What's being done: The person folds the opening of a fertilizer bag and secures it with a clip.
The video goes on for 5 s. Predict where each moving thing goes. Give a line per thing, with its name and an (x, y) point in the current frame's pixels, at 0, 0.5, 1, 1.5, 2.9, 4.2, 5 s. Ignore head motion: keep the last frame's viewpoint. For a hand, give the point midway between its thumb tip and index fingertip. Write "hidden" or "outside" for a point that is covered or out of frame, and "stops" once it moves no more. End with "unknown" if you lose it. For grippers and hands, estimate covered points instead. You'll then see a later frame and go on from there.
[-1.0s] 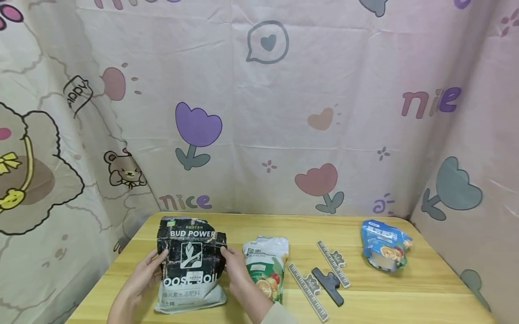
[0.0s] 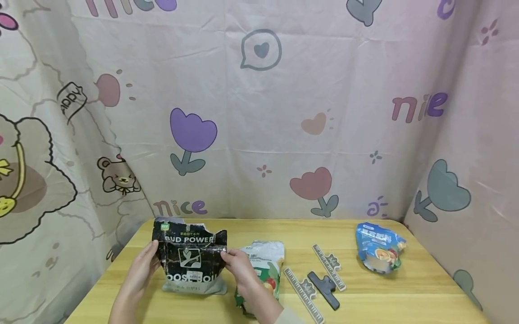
black and white fertilizer bag: (191, 258) (190, 260) (187, 261) (186, 264) (193, 276) stops
left hand: (147, 241) (150, 243) (150, 243) (158, 240) (192, 269) (182, 270) (164, 258)
right hand: (212, 255) (215, 249) (197, 255) (195, 264) (201, 269) stops

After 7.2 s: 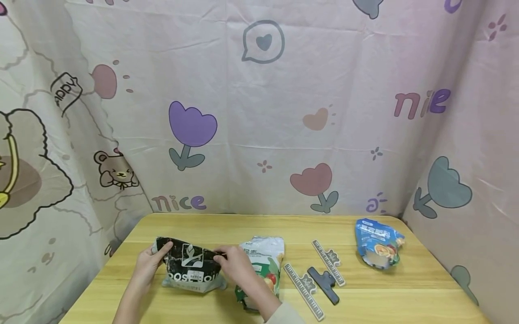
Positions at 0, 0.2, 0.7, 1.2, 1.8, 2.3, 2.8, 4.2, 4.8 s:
white piano-pattern clip: (330, 261) (330, 261) (330, 261) (330, 261) (330, 261) (328, 262) (329, 262) (327, 245) (316, 241)
right hand: (206, 258) (208, 256) (226, 242) (278, 241) (325, 250) (331, 261) (331, 258) (331, 241) (321, 237)

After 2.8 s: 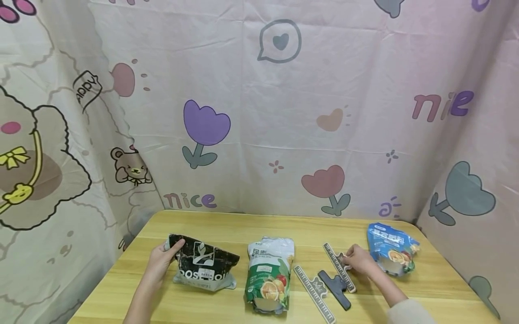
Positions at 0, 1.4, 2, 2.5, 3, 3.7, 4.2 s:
white piano-pattern clip: (341, 266) (340, 249) (329, 244) (315, 246) (287, 244) (249, 234) (228, 229)
right hand: (343, 262) (343, 245) (333, 240) (318, 241) (291, 244) (253, 236) (232, 231)

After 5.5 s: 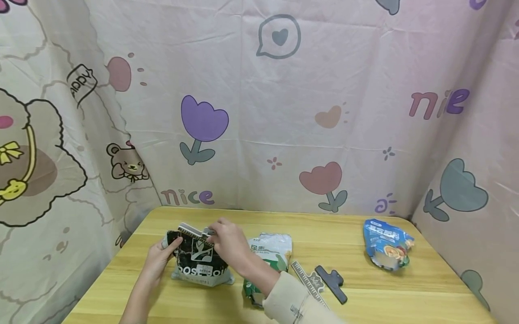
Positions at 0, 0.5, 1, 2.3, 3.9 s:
right hand: (200, 237) (198, 238) (197, 239) (194, 241) (219, 263)

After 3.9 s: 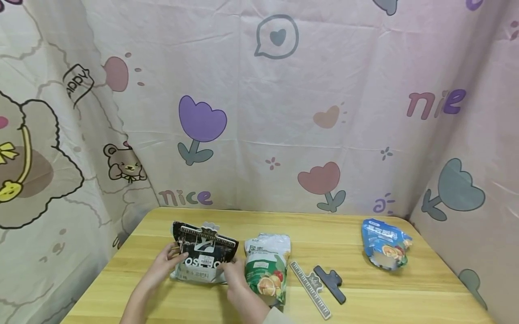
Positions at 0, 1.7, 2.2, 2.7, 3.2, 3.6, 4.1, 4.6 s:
black and white fertilizer bag: (203, 257) (196, 251) stops
green and white fertilizer bag: (267, 271) (267, 271) (267, 271) (267, 271) (269, 274) (268, 273) (270, 267) (275, 255)
left hand: (174, 250) (181, 255) (216, 250) unknown
right hand: (217, 264) (199, 264) (246, 236) (290, 242) (284, 246) (283, 244) (282, 232) (284, 220)

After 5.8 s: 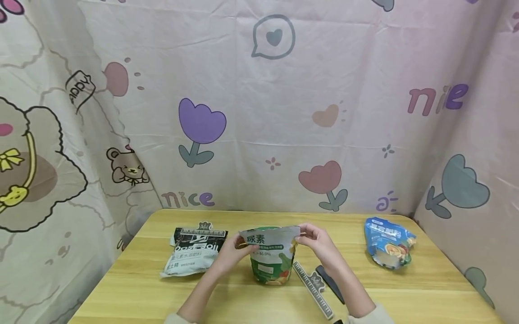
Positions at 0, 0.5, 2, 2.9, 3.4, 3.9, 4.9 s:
left hand: (252, 243) (251, 236) (249, 230) (262, 242) stops
right hand: (288, 237) (283, 236) (295, 222) (271, 240) (266, 245) stops

